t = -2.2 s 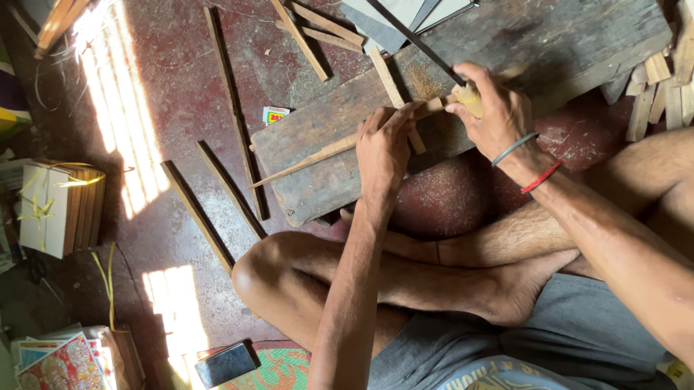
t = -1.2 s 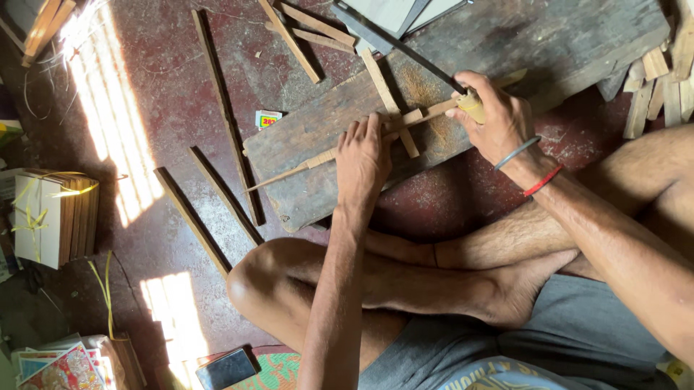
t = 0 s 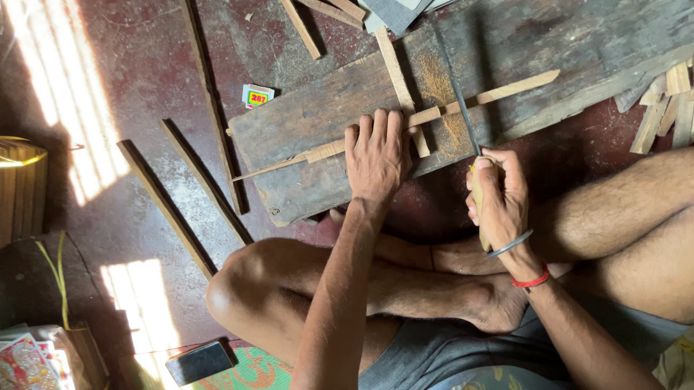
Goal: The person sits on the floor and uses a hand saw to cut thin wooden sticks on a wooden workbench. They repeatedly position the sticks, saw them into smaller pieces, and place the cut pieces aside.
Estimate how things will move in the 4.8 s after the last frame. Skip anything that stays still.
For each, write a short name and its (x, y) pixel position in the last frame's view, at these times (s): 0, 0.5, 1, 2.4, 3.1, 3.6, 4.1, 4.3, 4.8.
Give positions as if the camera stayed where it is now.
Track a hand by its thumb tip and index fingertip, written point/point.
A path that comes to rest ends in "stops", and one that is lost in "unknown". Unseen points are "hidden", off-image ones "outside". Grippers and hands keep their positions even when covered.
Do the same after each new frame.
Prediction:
hand saw with yellowish wooden handle: (468, 125) (463, 121) (455, 110) (454, 105) (459, 131) (452, 96) (456, 114) (467, 114) (466, 139)
left hand: (411, 124)/(395, 120) (410, 127)/(396, 119) (411, 127)/(399, 116) (410, 124)/(396, 114) (402, 121)/(393, 108) (407, 127)/(396, 121) (409, 127)/(389, 125) (411, 116)/(376, 95) (415, 132)/(394, 122)
right hand: (481, 167)/(480, 160) (470, 147)/(470, 157) (463, 138)/(464, 152) (464, 133)/(472, 148) (467, 140)/(474, 158) (474, 131)/(480, 146) (477, 147)/(477, 150) (487, 155)/(487, 158) (486, 185)/(482, 177)

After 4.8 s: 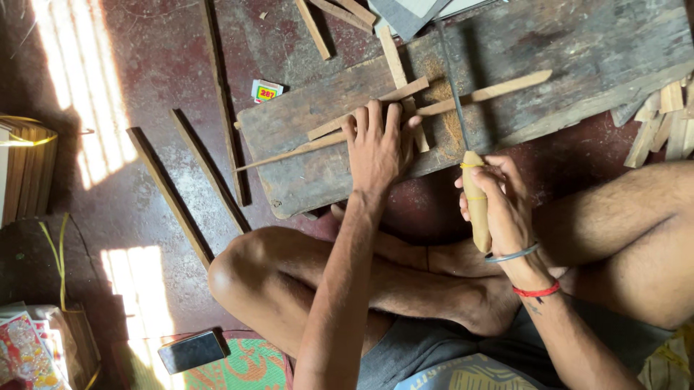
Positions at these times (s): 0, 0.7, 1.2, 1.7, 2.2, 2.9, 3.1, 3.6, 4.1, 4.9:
hand saw with yellowish wooden handle: (462, 128) (459, 117) (453, 99) (447, 77) (462, 111) (449, 101) (448, 87) (455, 121) (459, 136) (454, 123)
long tapered wooden stick: (396, 120) (395, 118) (394, 106) (391, 102) (396, 105) (388, 105) (395, 105) (398, 104) (390, 113) (388, 103)
short straight wooden stick: (369, 109) (347, 82) stops
left hand: (413, 121)/(394, 110) (414, 116)/(401, 117) (414, 109)/(398, 99) (412, 105)/(397, 103) (409, 98)/(386, 90) (411, 100)/(395, 98) (408, 104)/(394, 100) (405, 90)/(386, 79) (402, 108)/(388, 97) (406, 105)/(392, 86)
right hand: (479, 173)/(477, 166) (469, 149)/(470, 146) (464, 135)/(465, 145) (465, 131)/(466, 138) (475, 134)/(473, 146) (466, 136)/(469, 146) (460, 124)/(469, 142) (456, 132)/(462, 148) (464, 114)/(470, 132) (459, 144)/(461, 155)

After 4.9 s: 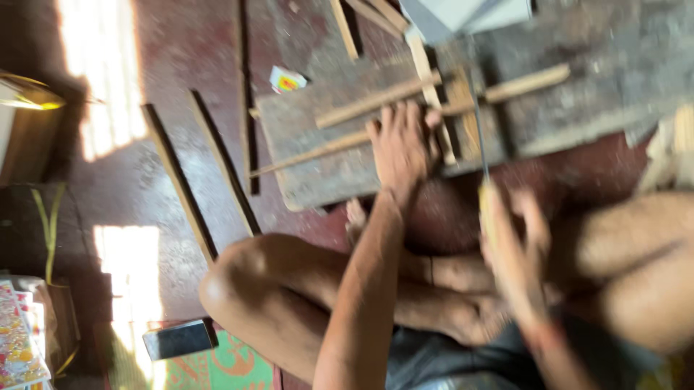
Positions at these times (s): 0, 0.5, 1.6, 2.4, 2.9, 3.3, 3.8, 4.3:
hand saw with yellowish wooden handle: (484, 154) (468, 110) (476, 107) (478, 108) (486, 149) (466, 111) (479, 115) (483, 151)
left hand: (431, 125)/(419, 104) (432, 119)/(420, 114) (434, 131)/(422, 125) (435, 130)/(422, 121) (432, 134)/(417, 109) (426, 129)/(415, 122) (427, 127)/(421, 123) (432, 135)/(415, 106)
right hand: (487, 176)/(487, 187) (471, 157)/(482, 167) (488, 148)/(489, 174) (492, 152)/(492, 166) (490, 164)/(491, 171) (482, 167)/(486, 187) (475, 166)/(488, 161) (489, 165)/(488, 174)

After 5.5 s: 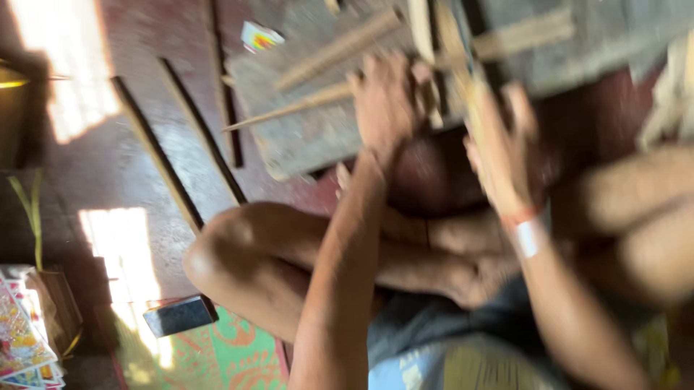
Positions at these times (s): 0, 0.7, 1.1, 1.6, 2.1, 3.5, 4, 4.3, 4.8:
hand saw with yellowish wooden handle: (470, 60) (485, 138) (495, 146) (517, 11) (693, 3) (575, 150) outside (626, 50) (567, 57)
long tapered wooden stick: (399, 74) (404, 84) (363, 92) (359, 104) (367, 122) (370, 116) (552, 168) (538, 196) (515, 196)
short straight wooden stick: (337, 52) (337, 52) (337, 52) (337, 52) (345, 93) (538, 224) (659, 172) (573, 169) (539, 167)
small pointed wooden offcut: hidden hidden (524, 36) (525, 13) outside stops
left hand: (427, 85)/(413, 79) (433, 67)/(418, 67) (434, 81)/(421, 76) (438, 86)/(420, 85) (402, 76)/(378, 53) (392, 96)/(402, 81) (536, 154)/(529, 117) (524, 160)/(513, 123) (502, 162)/(483, 133)
right hand: (491, 141)/(485, 135) (493, 155)/(490, 146) (509, 191)/(510, 198) (505, 67)/(535, 47) (589, 82)/(615, 68) (521, 199)/(522, 181) (589, 131)/(612, 103) (540, 138)/(561, 91) (505, 144)/(523, 100)

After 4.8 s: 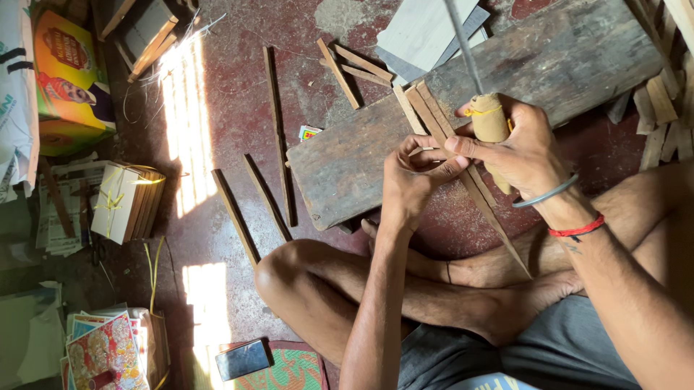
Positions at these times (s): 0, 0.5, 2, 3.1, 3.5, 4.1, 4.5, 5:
hand saw with yellowish wooden handle: (477, 85) (477, 79) (485, 137) (532, 115) (595, 161) (487, 144) (414, 122) (415, 98)
long tapered wooden stick: (464, 179) (457, 176) (462, 188) (478, 191) (479, 186) (490, 155) (460, 113) (474, 86)
short straight wooden stick: (457, 143) (450, 141) (440, 147) (455, 167) (457, 174) (434, 160) (397, 139) (436, 121)
left hand: (460, 162)/(444, 146) (453, 160)/(438, 144) (414, 154)/(403, 131) (392, 142)/(381, 130) (366, 202)/(328, 168) (391, 186)/(380, 165) (413, 145)/(412, 123) (418, 131)/(421, 134)
right hand: (453, 146)/(464, 118) (445, 141)/(459, 112) (496, 187)/(482, 181) (521, 193)/(533, 174) (537, 180)/(539, 169) (511, 155)/(517, 127) (452, 131)/(458, 114) (448, 124)/(445, 96)

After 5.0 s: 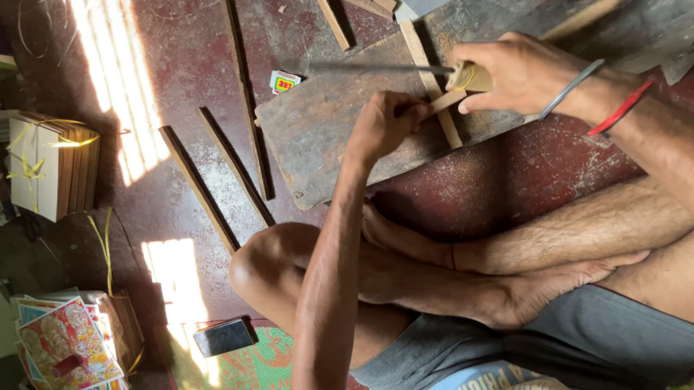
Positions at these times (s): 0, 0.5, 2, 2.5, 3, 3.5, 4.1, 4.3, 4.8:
hand saw with yellowish wooden handle: (423, 70) (398, 115) (407, 96) (490, 131) (469, 117) (469, 122) (468, 114) (457, 68) (476, 128)
long tapered wooden stick: (504, 63) (493, 75) (456, 104) (470, 91) (467, 83) (473, 89) (471, 77) (455, 72) (482, 96)
short straight wooden stick: (447, 101) (424, 104) (391, 132) (393, 123) (390, 117) (397, 122) (398, 115) (393, 98) (403, 118)
left hand: (424, 110)/(425, 113) (409, 109)/(413, 108) (405, 136)/(401, 108) (407, 124)/(409, 110) (403, 127)/(403, 106) (412, 127)/(404, 93) (410, 125)/(404, 91) (415, 135)/(410, 100) (409, 126)/(406, 91)
right hand: (464, 108)/(462, 69) (459, 100)/(451, 87) (448, 119)/(463, 87) (505, 157)/(504, 142) (487, 152)/(485, 149) (474, 109)/(476, 114) (479, 131)/(479, 134) (482, 119)/(486, 124) (482, 153)/(490, 160)

